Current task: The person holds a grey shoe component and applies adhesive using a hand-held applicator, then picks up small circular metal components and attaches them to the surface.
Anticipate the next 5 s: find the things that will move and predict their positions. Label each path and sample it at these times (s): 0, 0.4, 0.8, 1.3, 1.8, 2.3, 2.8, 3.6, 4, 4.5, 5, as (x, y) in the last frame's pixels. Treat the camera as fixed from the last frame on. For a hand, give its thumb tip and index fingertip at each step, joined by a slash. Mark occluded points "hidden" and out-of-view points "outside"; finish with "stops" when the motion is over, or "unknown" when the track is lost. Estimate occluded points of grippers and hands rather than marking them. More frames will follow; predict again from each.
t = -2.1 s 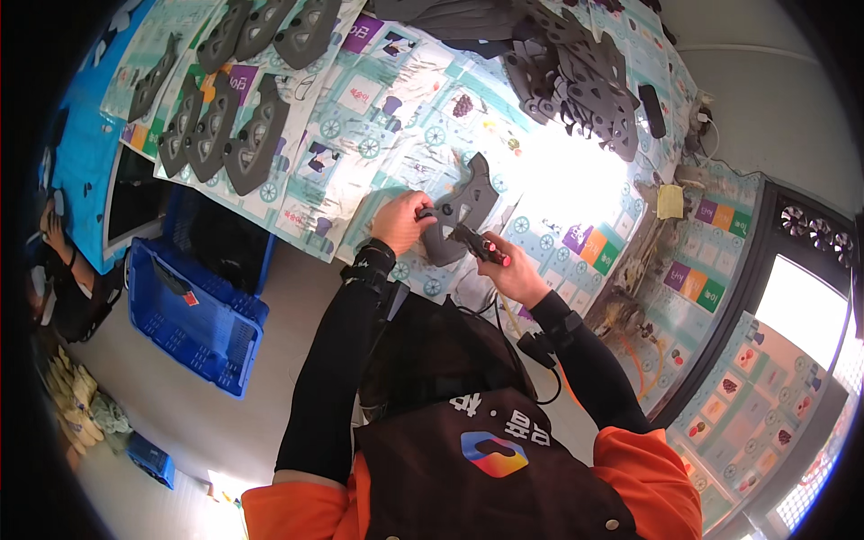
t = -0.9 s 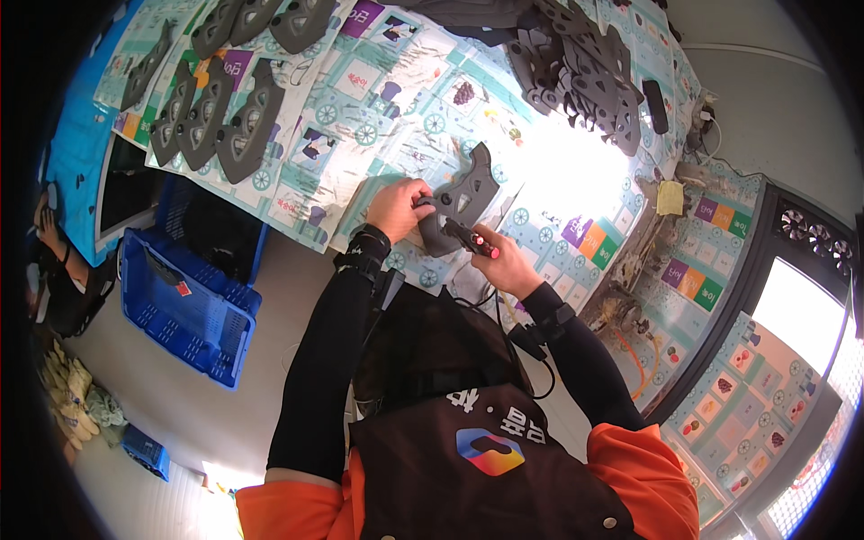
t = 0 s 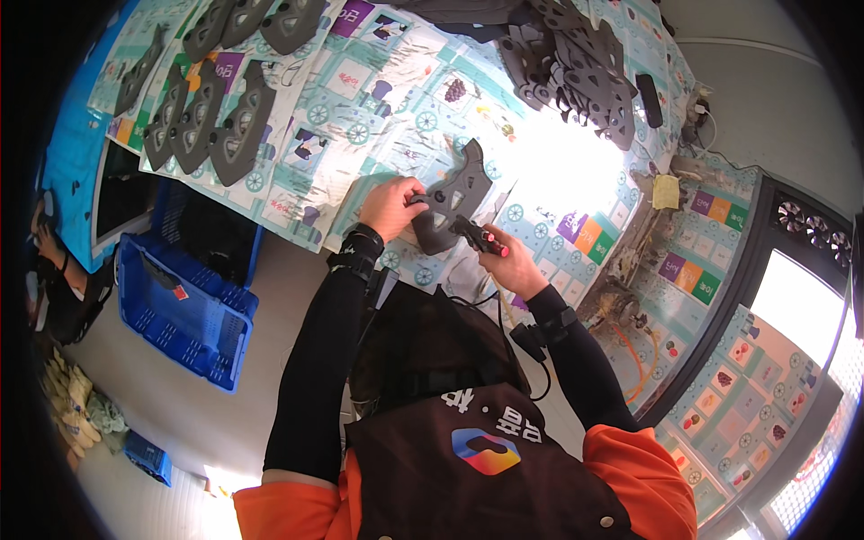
grey shoe component with cut-outs: (452, 198) (452, 199) (450, 199) (452, 199) (451, 200) (450, 199) (452, 199) (452, 198) (455, 195) (456, 197) (331, 214)
black and red adhesive spray gun: (479, 238) (489, 227) (498, 216) (508, 204) (504, 198) (499, 209) (495, 207) (483, 227) (474, 223) (475, 241) (542, 240)
left hand: (423, 206)/(419, 192) (424, 205)/(419, 193) (423, 205)/(417, 194) (425, 207)/(418, 195) (425, 208)/(419, 195) (424, 207)/(418, 193) (424, 205)/(417, 193) (425, 208)/(419, 193) (426, 208)/(419, 193) (426, 205)/(420, 193) (384, 256)/(383, 232)
right hand: (484, 256)/(482, 240) (490, 249)/(486, 229) (499, 239)/(494, 217) (506, 225)/(501, 210) (501, 219)/(497, 198) (501, 230)/(496, 218) (495, 229)/(490, 219) (487, 246)/(482, 238) (479, 241)/(473, 232) (479, 264)/(471, 246) (545, 258)/(553, 248)

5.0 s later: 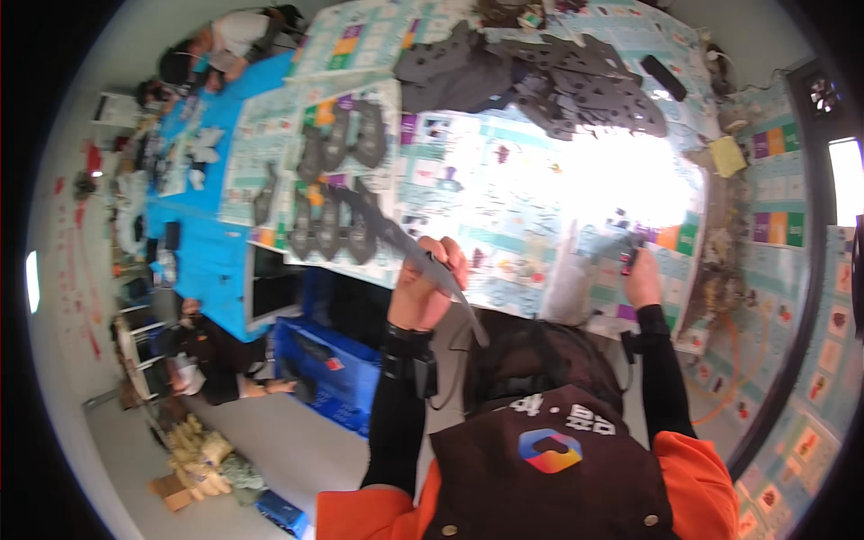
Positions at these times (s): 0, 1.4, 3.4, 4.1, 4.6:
grey shoe component with cut-outs: (409, 247) (478, 278) (644, 333) (657, 304) (655, 318)
black and red adhesive spray gun: (630, 252) (654, 274) stops
left hand: (446, 266)/(444, 253) (458, 315)/(461, 275) (592, 316)/(595, 294) stops
right hand: (637, 268)/(641, 255) (632, 286)/(627, 281) (613, 367)/(628, 356) (616, 359)/(634, 349) (617, 371)/(631, 351)

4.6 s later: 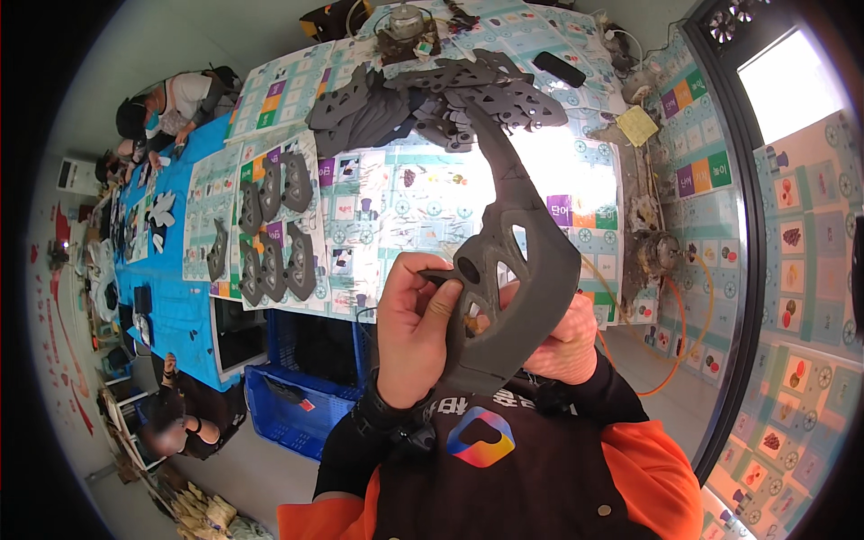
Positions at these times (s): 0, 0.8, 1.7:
grey shoe component with cut-outs: (513, 273) (475, 302) (292, 282)
small round brass-coloured piece: hidden (557, 298) (574, 275)
left hand: (452, 285)/(445, 266) (440, 294)/(427, 273) (362, 322)/(384, 269)
right hand: (493, 333)/(492, 308) (559, 310)/(558, 297) (586, 281)/(577, 269)

